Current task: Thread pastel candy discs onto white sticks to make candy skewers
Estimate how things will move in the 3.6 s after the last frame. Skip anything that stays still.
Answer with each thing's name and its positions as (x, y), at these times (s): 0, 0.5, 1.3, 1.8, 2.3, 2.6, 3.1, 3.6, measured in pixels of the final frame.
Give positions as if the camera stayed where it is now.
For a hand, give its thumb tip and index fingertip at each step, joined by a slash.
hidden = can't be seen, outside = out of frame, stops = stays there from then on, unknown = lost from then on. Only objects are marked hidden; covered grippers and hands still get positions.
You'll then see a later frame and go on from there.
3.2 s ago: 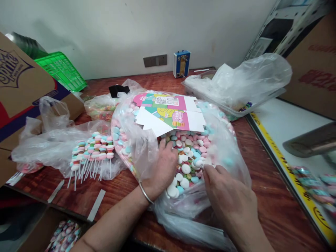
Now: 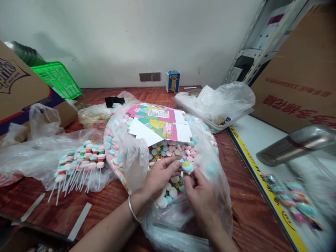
candy skewer on white stick: (187, 167) (190, 154) (196, 168) (192, 187) (189, 187) (185, 187) (173, 176) (175, 176)
yellow gummy candy: (186, 164) (188, 151) (196, 164) (188, 182) (185, 183) (182, 182) (171, 174) hidden
pink and white candy disc: hidden hidden (181, 171) (168, 160) (173, 164) (174, 166) (169, 169) (170, 168)
left hand: (181, 161)/(184, 162) (176, 158)/(183, 156) (191, 179)/(185, 167) (174, 164)/(169, 154) (176, 167)/(176, 160) (175, 169)/(178, 165) (162, 173)/(170, 162) (160, 156)/(163, 156)
right hand: (187, 171)/(182, 171) (192, 159)/(190, 161) (186, 172)/(182, 170) (196, 208)/(192, 190) (193, 204)/(190, 205) (190, 204)/(188, 205) (179, 184)/(176, 189) (179, 183)/(178, 187)

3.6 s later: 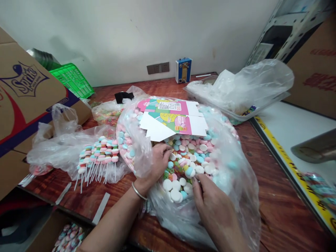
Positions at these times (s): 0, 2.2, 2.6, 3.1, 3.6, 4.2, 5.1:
candy skewer on white stick: (190, 172) (216, 141) (206, 144) (208, 145) (209, 151) (204, 172) (195, 169)
pink and white candy disc: (184, 163) (216, 138) (204, 140) (208, 140) (209, 145) (201, 167) (194, 166)
pink and white candy disc: hidden hidden (193, 154) (199, 157) (194, 155) (184, 148) (188, 154)
right hand: (195, 179)/(194, 183) (209, 151)/(206, 155) (207, 153)/(207, 152) (204, 155)/(206, 161) (209, 163)/(207, 164) (211, 192)/(208, 181) (201, 184)/(195, 187)

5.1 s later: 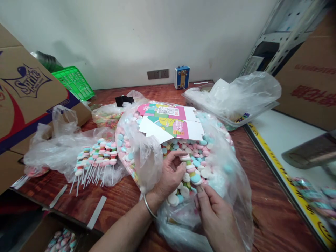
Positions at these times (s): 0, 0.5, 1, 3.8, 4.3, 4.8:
candy skewer on white stick: (192, 172) (189, 181) (72, 153) hidden hidden hidden
large plastic bag of pastel candies: (181, 161) (181, 161) (181, 161) (175, 163) (174, 164) (172, 160)
pink and white candy disc: (185, 157) (188, 166) (71, 146) hidden hidden hidden
left hand: (189, 161)/(187, 155) (181, 159)/(190, 161) (52, 148)/(74, 141) (170, 152)/(173, 143) (179, 199)/(180, 182) (180, 202)/(180, 184)

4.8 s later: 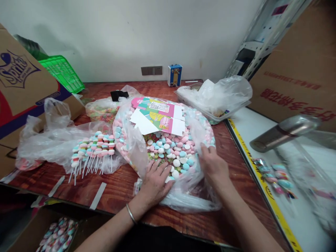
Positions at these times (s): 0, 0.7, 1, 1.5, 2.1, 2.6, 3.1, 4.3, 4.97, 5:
white skewer stick: hidden hidden hidden hidden hidden (197, 195) (189, 171) (178, 161) (171, 163) (171, 163)
left hand: (172, 181)/(172, 167) (153, 177)/(156, 165) (150, 191)/(156, 187) (158, 209)/(154, 208) (160, 200)/(161, 198) (161, 186)/(163, 187) (164, 157)/(166, 155) (173, 159)/(170, 150) (168, 156)/(163, 148) (168, 156)/(163, 148)
right hand: (204, 154)/(204, 145) (180, 165)/(177, 163) (184, 178)/(183, 178) (174, 187)/(173, 188) (192, 212)/(186, 208) (207, 205)/(202, 198) (186, 172)/(181, 170) (178, 162)/(175, 155) (179, 178)/(175, 165) (179, 178)/(175, 166)

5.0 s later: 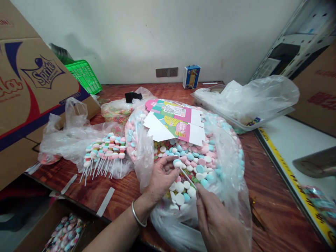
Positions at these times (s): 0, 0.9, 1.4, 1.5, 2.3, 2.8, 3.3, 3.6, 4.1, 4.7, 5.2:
white skewer stick: (188, 178) (180, 170) (177, 174) (177, 175) (176, 187) (186, 180) (186, 176) (183, 175) (181, 178) (191, 186) (190, 158)
blue and white candy disc: (178, 164) (168, 159) (171, 162) (172, 164) (176, 181) (184, 178) (184, 173) (181, 172) (180, 175) (191, 184) (190, 156)
green gummy candy: hidden hidden hidden hidden hidden hidden (169, 159) (172, 164) (176, 169) (188, 178) (188, 153)
left hand: (185, 170)/(178, 159) (174, 161)/(167, 155) (176, 167)/(171, 159) (175, 168)/(172, 160) (173, 184)/(180, 178) (175, 171)/(178, 171) (169, 158)/(171, 156) (172, 163)/(172, 161) (174, 170)/(177, 166) (185, 182)/(189, 173) (178, 164)/(183, 160)
right hand: (197, 200)/(193, 183) (186, 178)/(188, 184) (183, 189)/(175, 177) (183, 188)/(176, 178) (180, 186)/(176, 189) (196, 185)/(190, 188) (192, 182)/(188, 183) (192, 186)/(186, 180) (186, 191)/(180, 178) (194, 195)/(190, 201) (190, 163)/(187, 164)

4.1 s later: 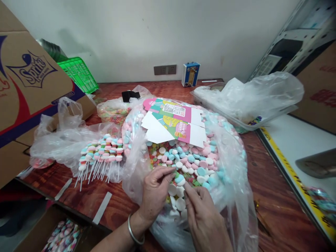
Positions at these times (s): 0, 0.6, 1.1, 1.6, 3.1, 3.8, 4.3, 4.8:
white skewer stick: (181, 183) (192, 192) (190, 160) (195, 164) (190, 184) (184, 181) (183, 193) (177, 175)
blue and white candy disc: (180, 180) (192, 189) (190, 159) (195, 164) (192, 185) (184, 182) (184, 193) (178, 175)
green gummy candy: (176, 174) (189, 183) (188, 155) (192, 159) (187, 179) (182, 178) (181, 188) (175, 171)
pink and white candy disc: hidden hidden hidden (178, 170) (177, 168) (180, 173) (177, 182) (172, 167)
left hand: (174, 174)/(177, 170) (186, 188)/(190, 177) (178, 168)/(183, 163) (179, 168)/(180, 166) (181, 172)/(181, 160) (176, 178)/(184, 166) (177, 171)/(187, 177) (159, 163)/(165, 158)
right hand: (187, 197)/(181, 182) (196, 202)/(191, 207) (191, 166)/(187, 167) (192, 174)/(187, 171) (198, 201)/(195, 188) (187, 191)/(184, 189) (190, 212)/(184, 201) (181, 184)/(179, 189)

